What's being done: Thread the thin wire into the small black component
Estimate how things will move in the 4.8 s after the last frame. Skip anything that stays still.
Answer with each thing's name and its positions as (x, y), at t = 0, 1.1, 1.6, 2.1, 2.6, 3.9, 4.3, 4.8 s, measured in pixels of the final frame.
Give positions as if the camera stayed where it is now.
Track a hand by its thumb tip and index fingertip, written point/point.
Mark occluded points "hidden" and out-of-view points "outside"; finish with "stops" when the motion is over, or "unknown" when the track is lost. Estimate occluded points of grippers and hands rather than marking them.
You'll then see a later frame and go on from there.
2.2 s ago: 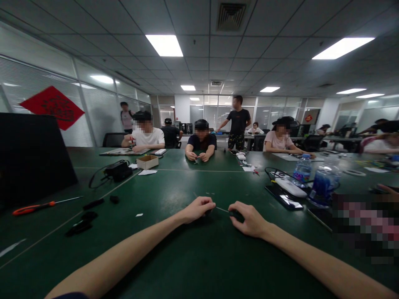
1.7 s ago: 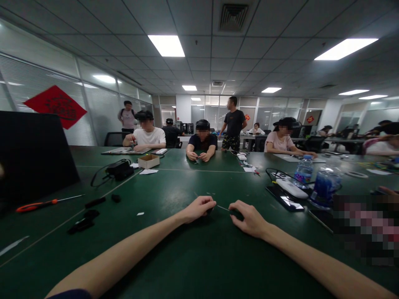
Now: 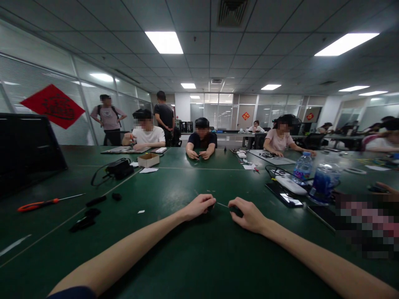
black-handled small screwdriver: (233, 209) (228, 221) (232, 208) stops
right hand: (234, 214)/(230, 208) (231, 225)/(225, 219) (232, 212)/(230, 206) stops

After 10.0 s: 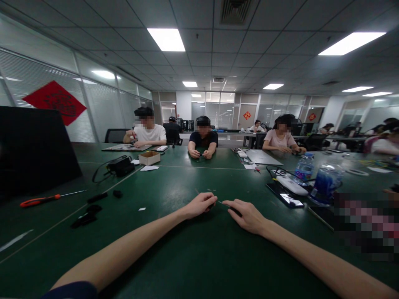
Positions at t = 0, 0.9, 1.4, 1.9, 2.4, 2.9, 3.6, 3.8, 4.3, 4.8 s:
black-handled small screwdriver: (232, 208) (232, 209) (232, 211) (227, 225) (229, 215) (229, 211) stops
right hand: (232, 212)/(224, 202) (232, 212)/(224, 202) (232, 216)/(223, 204) (229, 228)/(220, 221) (229, 219)/(221, 210) (229, 215)/(224, 209) stops

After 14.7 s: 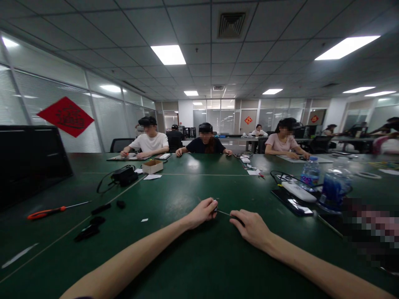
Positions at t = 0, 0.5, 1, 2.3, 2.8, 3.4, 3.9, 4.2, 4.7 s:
black-handled small screwdriver: (234, 217) (239, 213) (236, 219) (234, 217) (241, 206) (237, 217) stops
right hand: (234, 221)/(230, 215) (239, 214)/(235, 211) (235, 223)/(232, 220) (235, 221)/(231, 216) (240, 210)/(237, 205) (236, 221)/(232, 217) stops

